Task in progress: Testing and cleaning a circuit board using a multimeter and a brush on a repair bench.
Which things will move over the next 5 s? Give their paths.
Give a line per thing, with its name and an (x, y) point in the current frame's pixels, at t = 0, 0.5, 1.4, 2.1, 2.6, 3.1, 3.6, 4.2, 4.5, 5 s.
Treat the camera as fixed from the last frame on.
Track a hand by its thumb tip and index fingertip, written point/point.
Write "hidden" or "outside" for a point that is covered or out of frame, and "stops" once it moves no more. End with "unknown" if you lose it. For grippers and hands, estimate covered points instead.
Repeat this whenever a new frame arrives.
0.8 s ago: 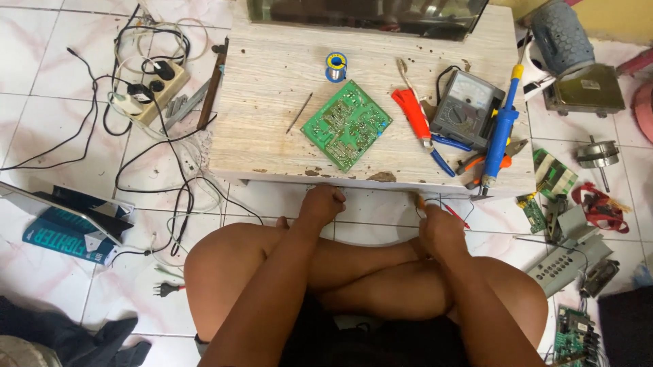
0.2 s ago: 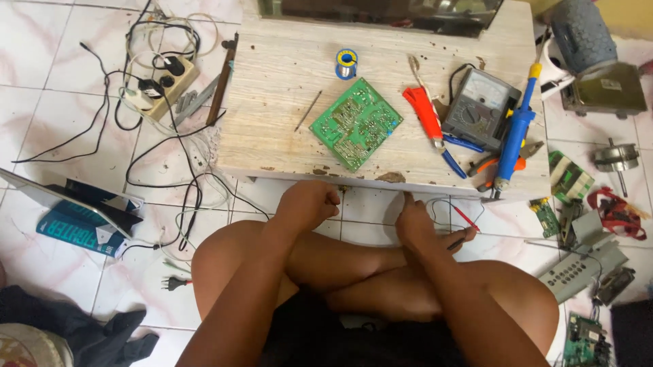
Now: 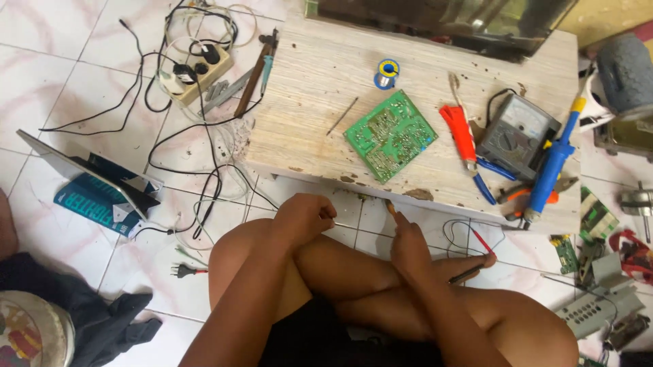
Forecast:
small orange-handled paintbrush: (393, 211) (366, 217) (392, 226) (378, 226) (352, 234) (365, 219) (387, 217) (366, 223) (373, 208) (371, 208)
left hand: (332, 221)/(333, 216) (326, 212)/(330, 209) (326, 203)/(331, 198) (332, 201)/(338, 197) (335, 192)/(338, 184) (337, 186)/(338, 177) (334, 183)/(335, 175) (328, 183)/(329, 174) stops
right hand: (400, 238)/(401, 213) (378, 245)/(376, 221) (402, 234)/(398, 228) (391, 231)/(384, 226) (366, 231)/(361, 231) (379, 222)/(373, 221) (401, 220)/(394, 218) (385, 229)/(376, 227) (377, 213)/(372, 203) (383, 217)/(379, 210)

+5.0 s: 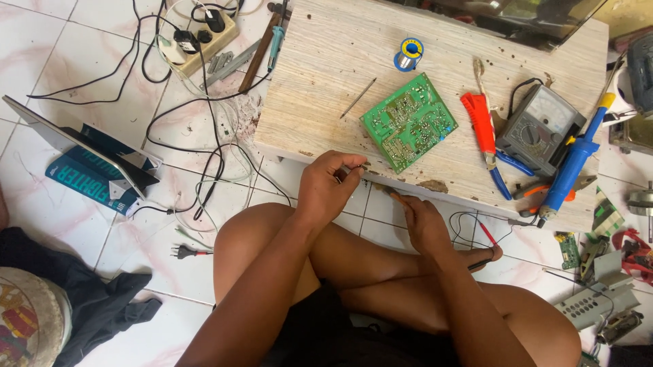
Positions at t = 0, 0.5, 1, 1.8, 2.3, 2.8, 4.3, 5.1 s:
small orange-handled paintbrush: (396, 197) (402, 198) (392, 197) (364, 191) (364, 194) (369, 192) (361, 207) (378, 215)
left hand: (361, 169)/(362, 161) (361, 169)/(362, 161) (360, 168)/(361, 158) (346, 156)/(346, 145) (342, 155)/(339, 142) (343, 153)/(338, 142) (357, 158)/(350, 145) (350, 158)/(351, 152)
right hand: (408, 207)/(403, 199) (406, 206)/(403, 196) (396, 203)/(392, 193) (369, 200)/(362, 192) (378, 209)/(370, 199) (375, 206)/(366, 196) (379, 223)/(373, 210) (390, 228)/(387, 220)

